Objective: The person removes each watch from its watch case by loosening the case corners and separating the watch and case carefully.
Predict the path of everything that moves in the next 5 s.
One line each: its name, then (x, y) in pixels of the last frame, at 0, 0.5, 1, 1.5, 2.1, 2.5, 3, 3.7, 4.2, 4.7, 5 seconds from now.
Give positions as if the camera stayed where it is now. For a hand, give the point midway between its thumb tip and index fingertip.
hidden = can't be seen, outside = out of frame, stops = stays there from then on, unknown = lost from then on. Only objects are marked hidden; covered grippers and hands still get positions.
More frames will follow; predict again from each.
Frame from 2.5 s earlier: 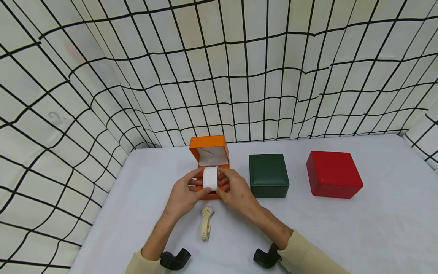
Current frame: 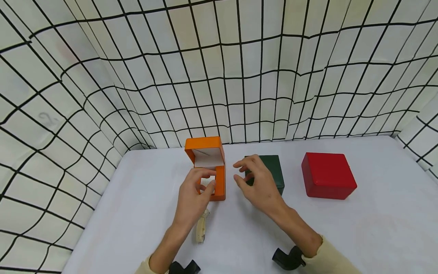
left hand: (208, 178) (223, 183) (234, 185) (236, 184) (241, 183) (243, 181) stops
right hand: (225, 172) (244, 167) (258, 170) (256, 172) (258, 174) (257, 174) (258, 174) (258, 171) (258, 167) (258, 164) (258, 159)

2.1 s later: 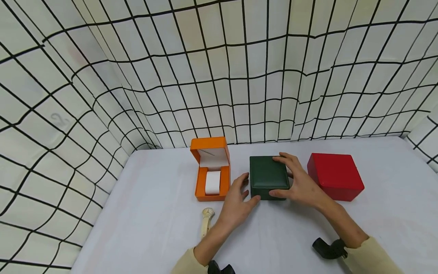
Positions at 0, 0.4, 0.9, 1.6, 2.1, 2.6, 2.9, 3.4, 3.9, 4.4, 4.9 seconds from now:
dark green watch case: (269, 177) (269, 177) (269, 177) (270, 177) (269, 176) (269, 176) (268, 175) (268, 175) (268, 173) (268, 171) (268, 169)
right hand: (263, 175) (262, 174) (263, 174) (263, 171) (263, 167) (263, 164) (263, 159) (263, 153) (261, 148) (262, 143) (266, 139)

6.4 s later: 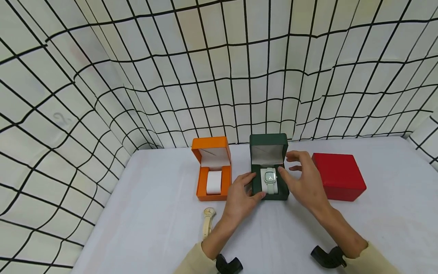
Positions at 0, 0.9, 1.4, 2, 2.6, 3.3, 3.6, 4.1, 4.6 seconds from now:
left hand: (252, 182) (251, 182) (251, 183) (250, 183) (251, 182) (251, 174) (253, 171) (254, 170) (255, 175)
right hand: (274, 162) (261, 176) (261, 177) (260, 176) (262, 174) (263, 174) (261, 174) (258, 177) (255, 181)

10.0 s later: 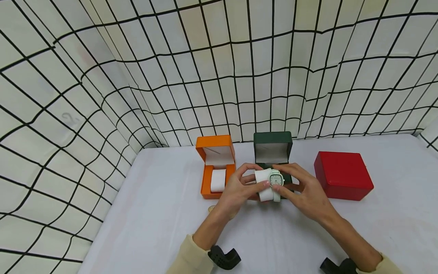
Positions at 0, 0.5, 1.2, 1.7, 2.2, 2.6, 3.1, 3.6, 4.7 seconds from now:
mint green wristwatch: (276, 181) (276, 181) (276, 182) (277, 186) (275, 196) (275, 204) (273, 214) (273, 220) (275, 219)
white watch cushion: (265, 184) (264, 181) (264, 181) (262, 176) stops
left hand: (257, 177) (256, 174) (257, 174) (254, 168) stops
right hand: (264, 176) (267, 175) (269, 178) (270, 182) (266, 191) (266, 199) (264, 206) (265, 213) (269, 207)

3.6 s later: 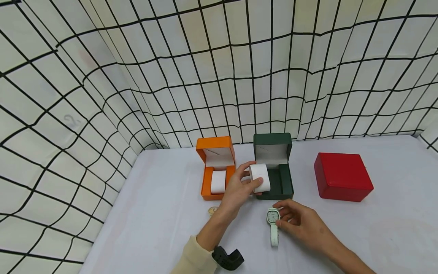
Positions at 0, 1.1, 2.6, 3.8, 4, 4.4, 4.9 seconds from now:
white watch cushion: (260, 178) (261, 177) (272, 174) stops
left hand: (251, 170) (251, 169) (257, 173) (258, 172) (258, 172) stops
right hand: (265, 214) (269, 208) (269, 179) stops

